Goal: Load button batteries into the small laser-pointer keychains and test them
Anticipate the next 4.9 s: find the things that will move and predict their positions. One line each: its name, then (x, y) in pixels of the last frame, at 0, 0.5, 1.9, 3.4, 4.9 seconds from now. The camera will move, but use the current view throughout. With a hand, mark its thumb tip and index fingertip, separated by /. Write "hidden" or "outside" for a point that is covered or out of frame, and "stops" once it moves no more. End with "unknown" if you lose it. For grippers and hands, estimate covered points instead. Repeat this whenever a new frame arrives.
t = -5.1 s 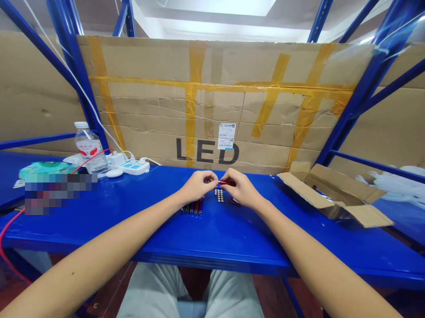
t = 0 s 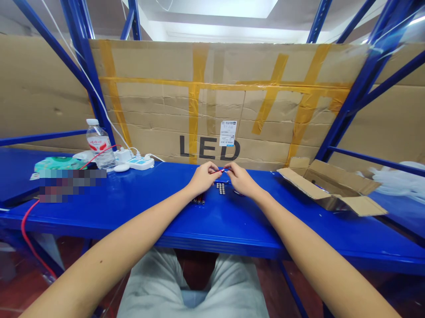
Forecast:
red laser pointer: (221, 170) (223, 172) (230, 169) stops
left hand: (222, 173)/(219, 171) (221, 166)/(217, 174) (197, 150)/(212, 159) stops

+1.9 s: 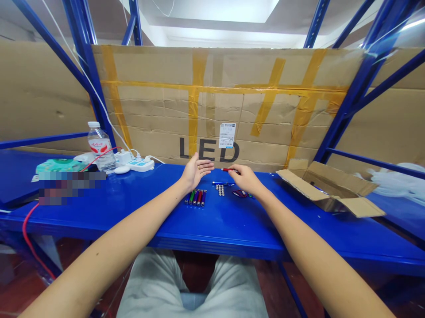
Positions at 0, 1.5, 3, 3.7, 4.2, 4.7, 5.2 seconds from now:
left hand: (197, 152)/(212, 160) (197, 152)/(212, 161) (197, 152)/(212, 160) (197, 152)/(212, 161) (221, 172)/(223, 168) (218, 170)/(219, 173) (217, 174)/(217, 177)

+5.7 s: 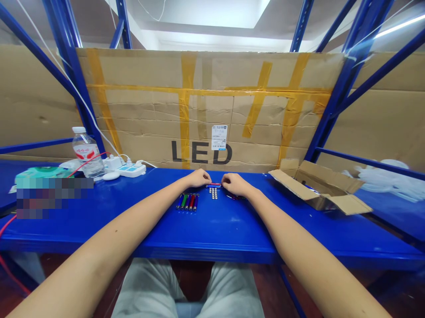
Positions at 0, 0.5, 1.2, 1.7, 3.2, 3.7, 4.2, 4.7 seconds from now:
purple laser pointer: (197, 202) (197, 202) (205, 211) (218, 206) (223, 184) stops
left hand: (210, 183)/(211, 185) (203, 181)/(204, 182) (195, 192)/(198, 194) (203, 199)/(204, 199) (204, 196)/(206, 197) (217, 182)/(221, 184) (213, 183)/(216, 184) (209, 197)/(209, 197)
right hand: (225, 184)/(222, 185) (224, 181)/(219, 181) (203, 205)/(201, 210) (226, 209)/(216, 202) (225, 192)/(223, 189) (223, 190)/(222, 191) (224, 187)/(219, 186) (225, 187)/(218, 187)

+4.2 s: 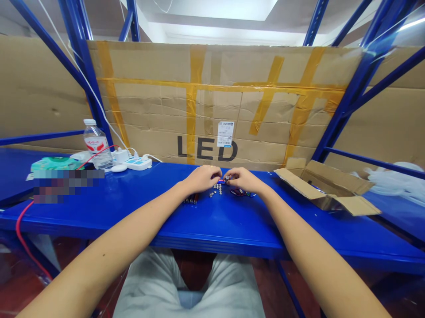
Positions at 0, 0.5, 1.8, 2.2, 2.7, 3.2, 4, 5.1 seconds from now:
purple laser pointer: (228, 178) (228, 178) (228, 177) (229, 176) (247, 156) (257, 171) (227, 172) (226, 171)
left hand: (218, 178)/(221, 179) (214, 192)/(214, 193) (222, 179)/(226, 178) (210, 188)/(214, 190) (209, 193)/(209, 193) (214, 187)/(214, 189) (222, 174)/(227, 174) (217, 176)/(219, 178)
right hand: (229, 183)/(224, 182) (229, 183)/(223, 183) (228, 181)/(226, 182) (227, 181)/(225, 181) (242, 157)/(243, 159) (254, 177)/(252, 176) (225, 177)/(222, 178) (227, 175)/(221, 174)

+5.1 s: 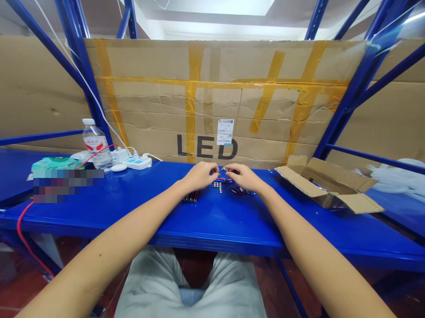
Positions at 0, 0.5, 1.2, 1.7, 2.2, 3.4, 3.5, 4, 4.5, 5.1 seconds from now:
right hand: (227, 173)/(221, 173) (225, 175)/(222, 171) (225, 174)/(225, 172) (223, 172)/(221, 176) (224, 171)/(223, 175) (224, 171)/(227, 180) (224, 171)/(227, 179) (222, 176)/(226, 173) (223, 173)/(227, 177) (226, 172)/(230, 178)

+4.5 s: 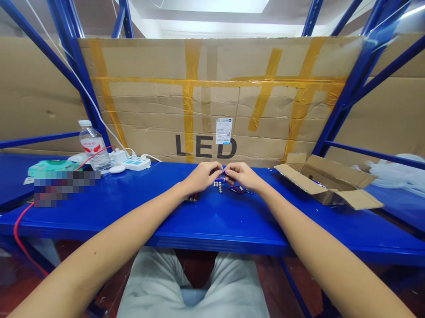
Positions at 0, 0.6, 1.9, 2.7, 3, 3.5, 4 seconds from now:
purple laser pointer: (223, 171) (224, 173) (220, 167) (222, 167) (223, 167) (220, 161) (222, 165)
left hand: (221, 171)/(224, 173) (223, 172)/(225, 173) (226, 177)/(220, 157) (228, 179)/(225, 157) (228, 179)/(225, 158) (230, 171)/(219, 154) (231, 176)/(224, 157)
right hand: (223, 172)/(227, 176) (226, 172)/(230, 178) (232, 192)/(233, 192) (227, 164)/(231, 167) stops

